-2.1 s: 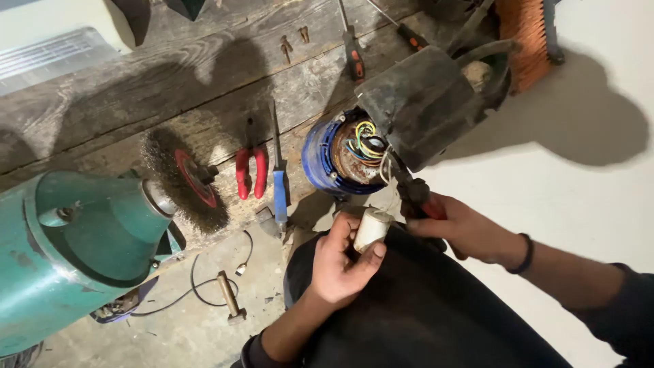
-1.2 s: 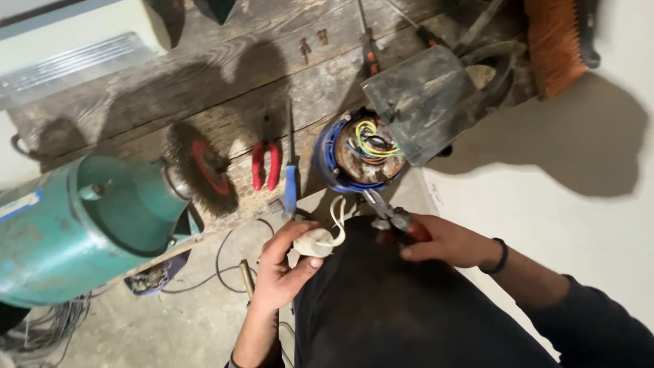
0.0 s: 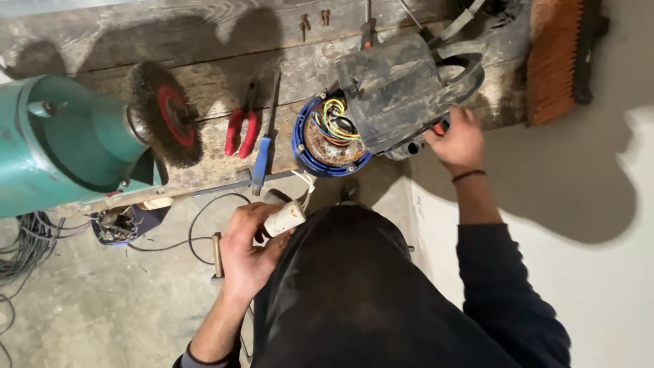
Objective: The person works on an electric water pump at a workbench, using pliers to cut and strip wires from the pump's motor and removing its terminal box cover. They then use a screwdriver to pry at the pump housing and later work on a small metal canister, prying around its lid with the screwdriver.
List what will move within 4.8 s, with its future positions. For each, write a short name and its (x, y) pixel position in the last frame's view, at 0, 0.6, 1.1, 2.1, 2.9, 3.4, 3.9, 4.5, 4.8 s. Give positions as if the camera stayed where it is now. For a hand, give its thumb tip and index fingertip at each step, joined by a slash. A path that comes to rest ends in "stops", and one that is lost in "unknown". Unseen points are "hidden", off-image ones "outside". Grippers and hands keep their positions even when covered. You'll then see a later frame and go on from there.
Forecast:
white cylindrical capacitor with wires: (284, 219) (274, 220) (327, 229) (451, 94) (446, 89) stops
red and black handled pliers: (437, 129) (444, 148) (427, 137) stops
blue pump housing: (318, 145) (318, 145) (318, 145) (318, 145) (327, 152) (331, 154) (325, 156) (329, 161) (325, 161)
rusty metal pump motor: (334, 133) (334, 133) (334, 133) (334, 133) (346, 139) (349, 141) (345, 146) stops
black plastic pump cover with handle: (393, 92) (393, 92) (393, 92) (393, 92) (393, 92) (412, 103) (381, 80) (373, 89) (369, 84)
left hand: (290, 229)/(279, 207) (297, 232)/(276, 209) (329, 243)/(315, 213) (309, 214)/(284, 165) (315, 167)/(310, 151) (319, 165)/(310, 155) (328, 189)/(311, 165) (338, 204)/(301, 115) (343, 191)/(301, 112)
right hand: (425, 130)/(443, 112) (445, 159)/(448, 159) (339, 241)/(343, 210) (452, 107)/(460, 87) (373, 184)/(385, 170) (357, 180)/(372, 172) (372, 171)/(381, 157) (328, 187)/(407, 121) (327, 181)/(373, 126)

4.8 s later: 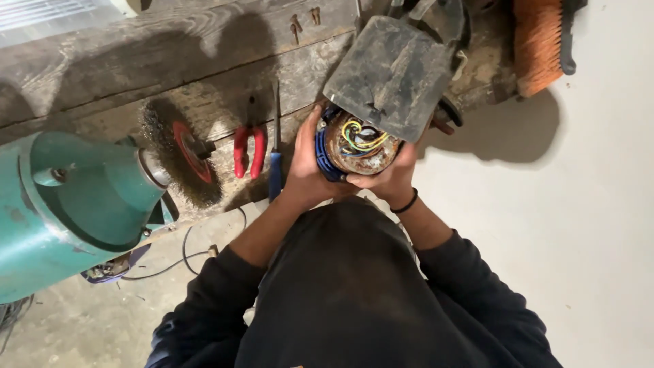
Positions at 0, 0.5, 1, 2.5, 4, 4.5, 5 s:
blue pump housing: (339, 153) (339, 142) (349, 145) (353, 162) (315, 153) (301, 138) (301, 134)
rusty metal pump motor: (363, 142) (363, 127) (359, 91) (353, 138) (332, 128) (311, 115) (311, 112)
black plastic pump cover with handle: (391, 77) (390, 58) hidden (327, 65) hidden (257, 70) (258, 64)
blue-handled flat screwdriver: (276, 148) (276, 148) (276, 148) (276, 148) (400, 230) (381, 209) (386, 209)
left hand: (363, 183)/(315, 108) (363, 174)/(313, 101) (368, 143)/(316, 67) (359, 171)/(299, 130) (300, 211)/(303, 197) (295, 159)/(268, 78) (310, 156)/(270, 76)
right hand: (347, 175)/(389, 115) (359, 159)/(402, 98) (397, 90)/(409, 49) (387, 138)/(373, 70) (406, 255)/(415, 229) (398, 226)/(391, 207) (400, 226)/(400, 223)

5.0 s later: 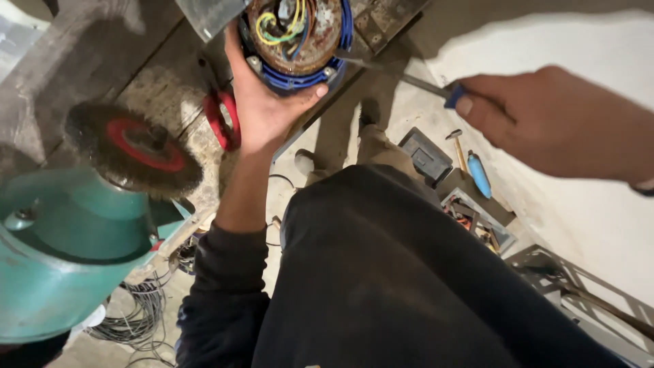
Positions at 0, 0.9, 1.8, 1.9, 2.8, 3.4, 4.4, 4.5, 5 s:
blue pump housing: (300, 67) (297, 64) (300, 58) (297, 59) (322, 85) (326, 86) (344, 86) (346, 88) (361, 94)
rusty metal pump motor: (294, 34) (279, 34) (280, 23) (275, 25) (287, 73) (287, 73) (311, 75) (311, 77) (315, 85)
black plastic pump cover with handle: (213, 14) (182, 25) (179, 6) (170, 6) (213, 66) (216, 46) outside outside (284, 2)
blue-handled flat screwdriver: (429, 88) (425, 56) (403, 77) (402, 67) (401, 23) (396, 62) (411, 59) (405, 65) (402, 88)
left hand: (326, 89)/(236, 24) (307, 88)/(280, 42) (300, 79)/(248, 33) (298, 82)/(242, 30) (335, 86)/(239, 120) (330, 96)/(233, 103) (357, 108)/(249, 73) (356, 109)/(250, 75) (349, 106)/(252, 71)
right hand: (463, 105)/(465, 105) (462, 61)/(457, 52) (428, 95)/(422, 82) (432, 84)/(426, 69) (435, 17)/(437, 14) (430, 65)/(429, 55) (442, 70)/(440, 65) (431, 78)/(430, 74) (430, 97)/(428, 100)

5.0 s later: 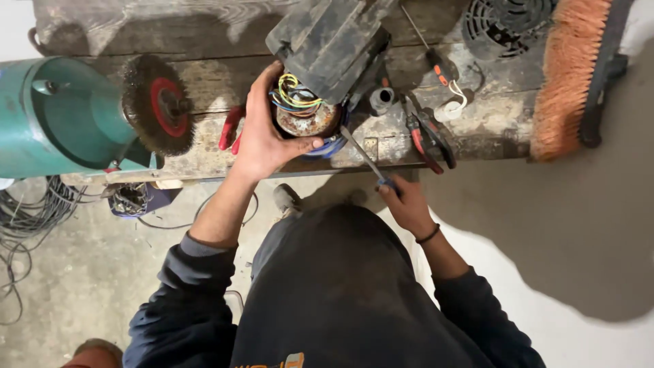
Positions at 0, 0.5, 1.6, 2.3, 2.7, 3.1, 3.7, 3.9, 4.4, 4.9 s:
blue pump housing: (321, 140) (321, 140) (321, 140) (324, 131) (336, 126) (337, 109) (335, 117) (340, 115) (401, 141) (448, 182)
rusty metal pump motor: (306, 108) (309, 93) (295, 82) (296, 83) (282, 70) (263, 59) (259, 71) (262, 72) (254, 70) (275, 108)
black plastic pump cover with handle: (329, 44) (337, 24) outside outside outside (245, 14) (291, 23) (271, 20) (271, 15) (270, 28)
blue-handled flat screwdriver: (372, 166) (367, 170) (356, 158) (365, 132) (403, 158) (410, 129) hidden hidden hidden (402, 74)
left hand: (321, 143)/(274, 65) (319, 126)/(281, 35) (310, 113)/(269, 48) (306, 112)/(251, 49) (272, 84)/(216, 21) (245, 70)/(202, 25) (244, 76)/(211, 43) (249, 76)/(219, 48) (222, 70)/(199, 41) (254, 110)/(227, 81)
right hand: (383, 186)/(382, 188) (374, 197)/(379, 194) (372, 182)/(400, 182) (391, 162)/(414, 168) (421, 187)/(442, 194) (421, 159)/(438, 153) (390, 134)/(396, 118) (376, 143)/(367, 133) (430, 167)/(430, 151) (473, 206)/(474, 191)

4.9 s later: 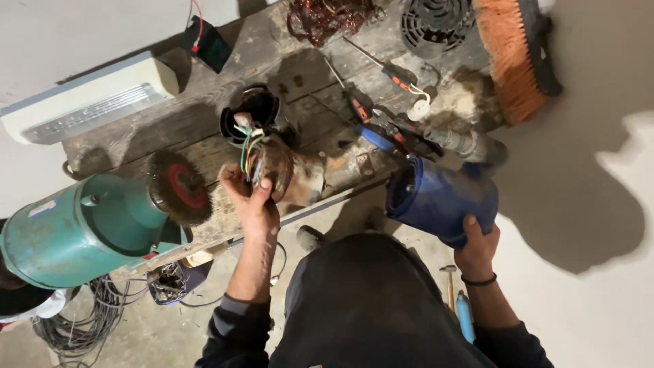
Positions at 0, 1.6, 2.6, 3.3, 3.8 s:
blue pump housing: (442, 201) hidden (492, 274) (343, 257) (305, 367)
rusty metal pump motor: (285, 175) (284, 176) (362, 153) (362, 153) hidden
black plastic pump cover with handle: (253, 114) (267, 126) (267, 126) hidden hidden
left hand: (266, 182)/(237, 164) (302, 179)/(261, 160) (468, 266)/(458, 235) (326, 281)/(308, 265) outside

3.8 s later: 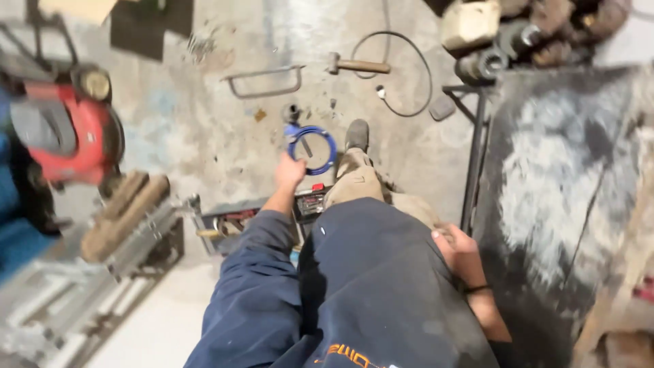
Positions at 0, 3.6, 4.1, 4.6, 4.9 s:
blue pump housing: (312, 149) outside stops
left hand: (302, 157)/(289, 149) (384, 78)/(378, 59) (294, 48)/(292, 41) outside outside

